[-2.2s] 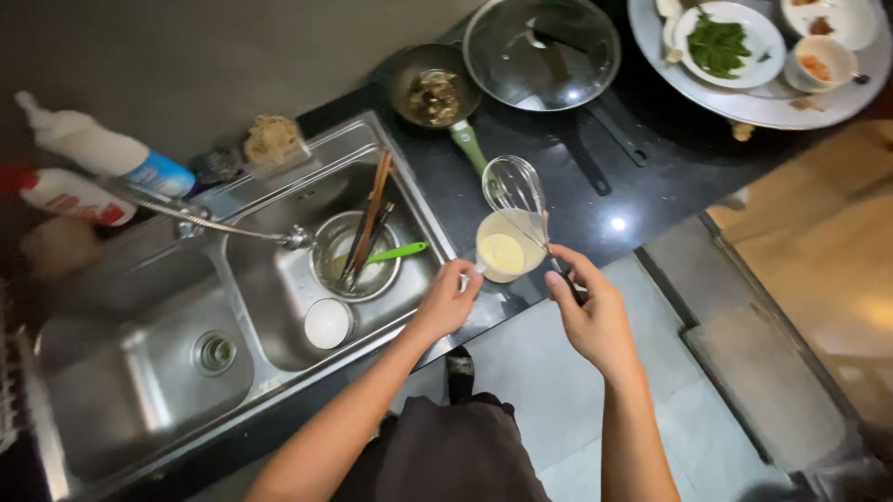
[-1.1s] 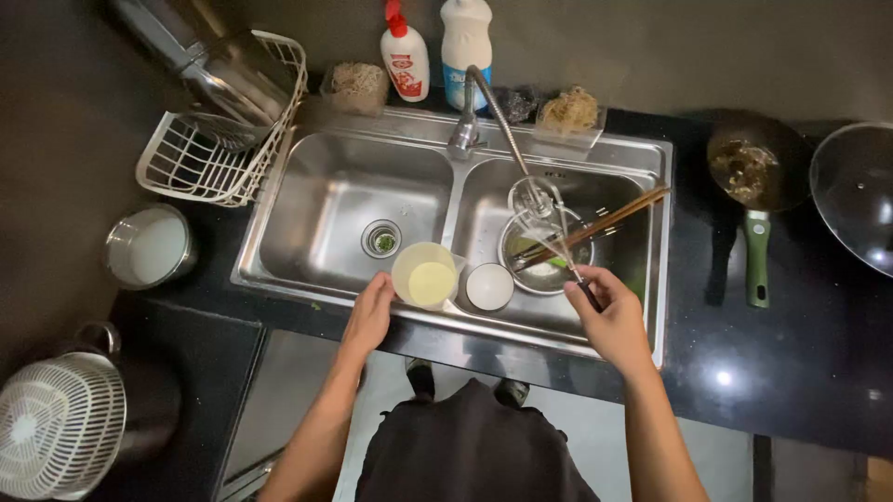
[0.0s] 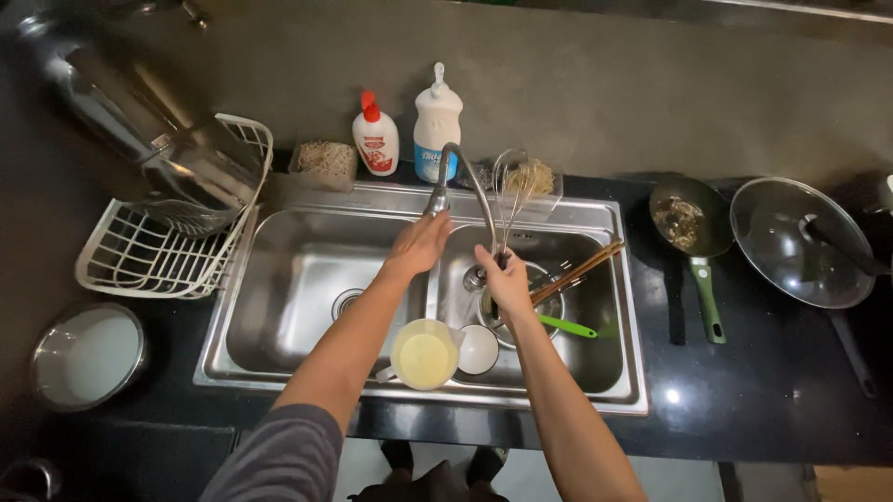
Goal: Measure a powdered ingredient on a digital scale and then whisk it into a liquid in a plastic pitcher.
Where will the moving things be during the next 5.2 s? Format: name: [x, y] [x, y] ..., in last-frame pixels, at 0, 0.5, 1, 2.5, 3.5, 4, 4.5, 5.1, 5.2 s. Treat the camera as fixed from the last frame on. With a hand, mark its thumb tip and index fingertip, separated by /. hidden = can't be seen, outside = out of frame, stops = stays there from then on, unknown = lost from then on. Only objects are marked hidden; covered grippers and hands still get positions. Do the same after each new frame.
wire whisk with black handle: [505, 223] [526, 266] [526, 241] [489, 246] [499, 255] [533, 309] [549, 330] [559, 351] [563, 366]
chrome faucet with flexible neck: [470, 181] [468, 194] [468, 194] [470, 193] [470, 191] [471, 195] [471, 195] [470, 204] [467, 203]
left hand: [448, 224]/[445, 217] [410, 256]/[401, 241] [379, 365]/[388, 362] [372, 362]/[376, 376] [387, 364]/[388, 371] [385, 373]/[388, 379] [383, 370]/[386, 378] [497, 279]/[491, 266] [492, 276]/[484, 270]
right hand: [479, 249]/[480, 253] [502, 287]/[497, 278] [505, 264]/[503, 256] [471, 285]/[478, 272] [486, 286]/[486, 275] [519, 324]/[516, 333] [533, 342]/[532, 349] [570, 403]/[554, 396] [575, 419]/[561, 412]

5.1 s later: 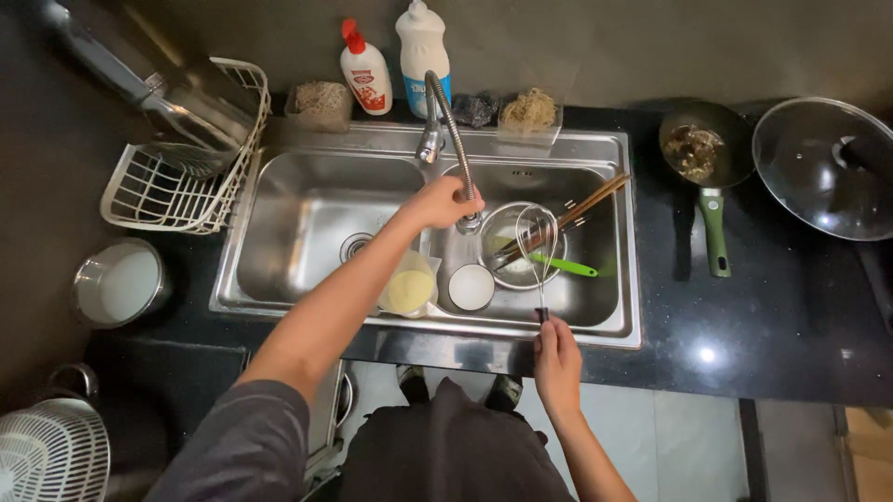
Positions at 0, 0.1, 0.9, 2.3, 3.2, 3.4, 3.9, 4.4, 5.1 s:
clear plastic measuring pitcher: [409, 286] [409, 286] [409, 286] [405, 263] [404, 263] [405, 264] [404, 264] [403, 264] [394, 262]
wire whisk with black handle: [540, 276] [542, 290] [424, 303] [396, 267] [402, 253] [400, 252] [410, 253] [410, 254] [410, 265]
chrome faucet with flexible neck: [451, 130] [446, 127] [393, 124] [392, 144] stops
left hand: [479, 206]/[475, 194] [472, 202]/[466, 198] [396, 173]/[385, 175] [400, 298]/[376, 253] [401, 301]/[375, 259] [402, 301]/[376, 258] [403, 301]/[380, 258] [404, 300]/[381, 256] [372, 286]/[382, 256]
right hand: [547, 325]/[533, 320] [549, 339]/[539, 334] [464, 335]/[463, 311] [403, 252]/[414, 253] [403, 241]/[414, 238] [402, 246]/[410, 242] [412, 242]/[422, 251] [413, 248]/[421, 252] [417, 253]/[427, 260]

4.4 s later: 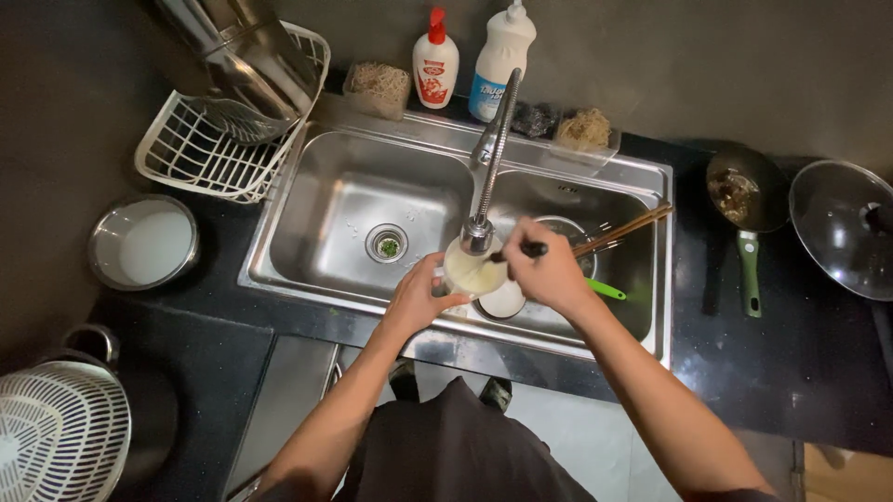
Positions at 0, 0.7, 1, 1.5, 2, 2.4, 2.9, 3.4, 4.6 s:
clear plastic measuring pitcher: [474, 266] [470, 264] [470, 264] [470, 264] [470, 264] [471, 265] [464, 289] [415, 290] [312, 276]
wire whisk with black handle: [498, 258] [495, 270] [497, 272] [495, 264] [497, 262] [499, 257] [494, 281] [438, 283] [311, 258]
left hand: [468, 302]/[444, 253] [427, 283]/[439, 253] [445, 203]/[451, 210] [492, 161]/[493, 148] [487, 154]/[484, 144] [434, 263]/[436, 274] [424, 281]/[428, 284] [371, 286]/[380, 303] [286, 276]/[302, 288]
right hand: [503, 252]/[510, 259] [505, 259]/[514, 267] [508, 258]/[515, 264] [506, 259]/[514, 265] [509, 255]/[516, 263] [510, 246]/[517, 256] [490, 259]/[501, 266] [430, 255]/[438, 251] [310, 230]/[327, 238]

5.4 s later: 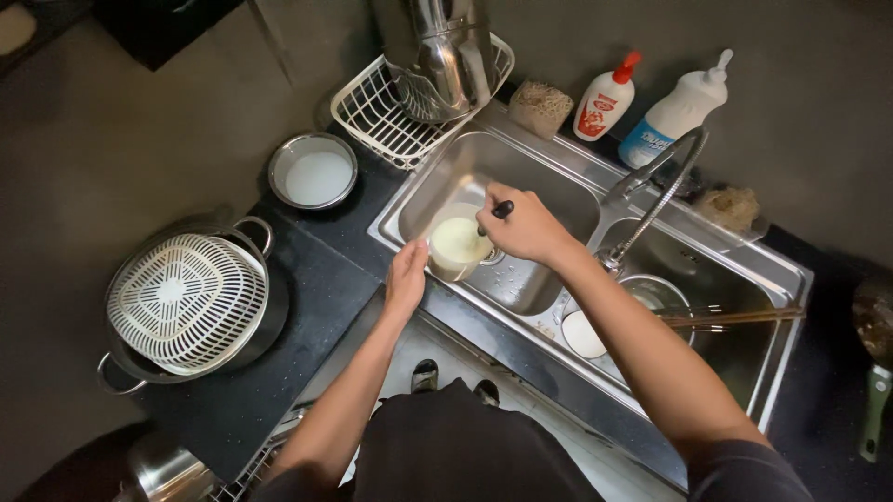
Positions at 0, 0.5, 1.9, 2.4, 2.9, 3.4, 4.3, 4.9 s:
clear plastic measuring pitcher: [459, 243] [458, 251] [469, 259] [470, 264] stops
wire whisk with black handle: [481, 230] [476, 239] [488, 252] [491, 257] [487, 253] [490, 254] [495, 253] [480, 260]
left hand: [423, 243]/[431, 245] [422, 249]/[428, 252] [433, 263]/[443, 270] [434, 268]/[440, 283] [435, 271]/[437, 288] [435, 272]/[436, 290] [441, 269]/[441, 287] [442, 269]/[441, 284]
right hand: [483, 208]/[491, 215] [476, 213]/[489, 217] [491, 230]/[498, 236] [498, 233]/[503, 240] [491, 232]/[497, 239] [495, 231]/[500, 237] [500, 231]/[503, 239] [477, 246]/[480, 259]

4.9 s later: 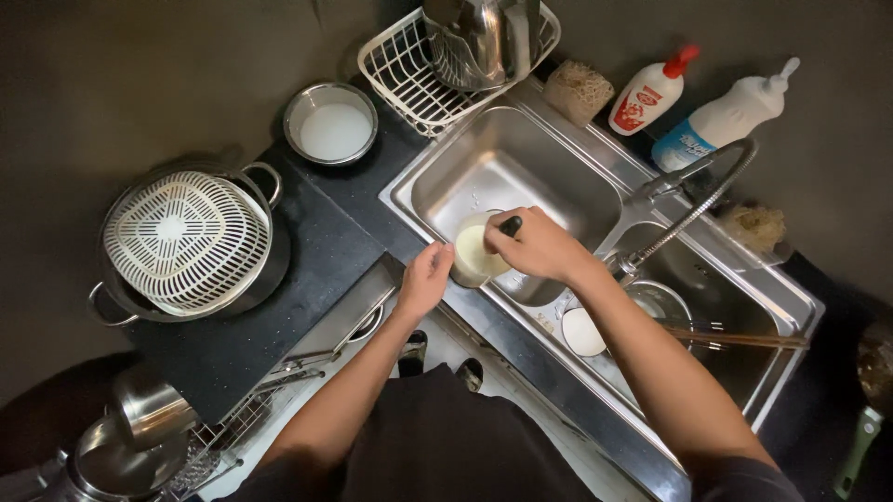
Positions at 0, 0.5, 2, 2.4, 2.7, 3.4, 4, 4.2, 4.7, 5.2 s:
wire whisk with black handle: [493, 244] [498, 239] [510, 234] [508, 244] [507, 234] [506, 243] [514, 239] [510, 237] [511, 236] [534, 238]
right hand: [493, 229]/[493, 243] [496, 222]/[496, 238] [531, 217]/[520, 233] [529, 219]/[519, 235] [526, 219]/[517, 234] [525, 228]/[515, 239] [528, 226]/[517, 237] [531, 223]/[521, 235] [536, 220]/[526, 234] [586, 215]/[570, 230]

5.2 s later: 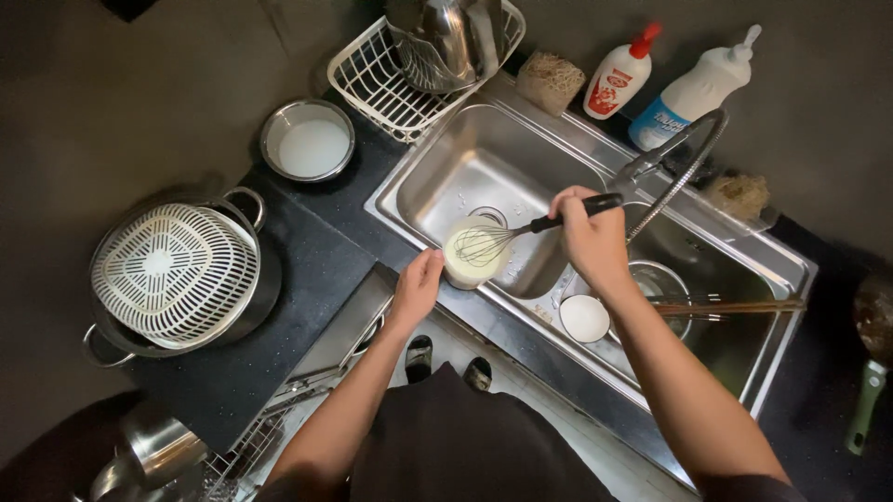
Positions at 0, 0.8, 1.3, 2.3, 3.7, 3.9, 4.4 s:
wire whisk with black handle: [519, 231] [517, 251] [517, 251] [518, 254] [514, 238] [510, 237] [514, 247]
right hand: [567, 202]/[554, 219] [534, 245]/[518, 253] [535, 239]/[517, 248] [538, 232]/[519, 246] [535, 228]/[518, 244] [531, 227]/[516, 243] [531, 222]/[516, 239]

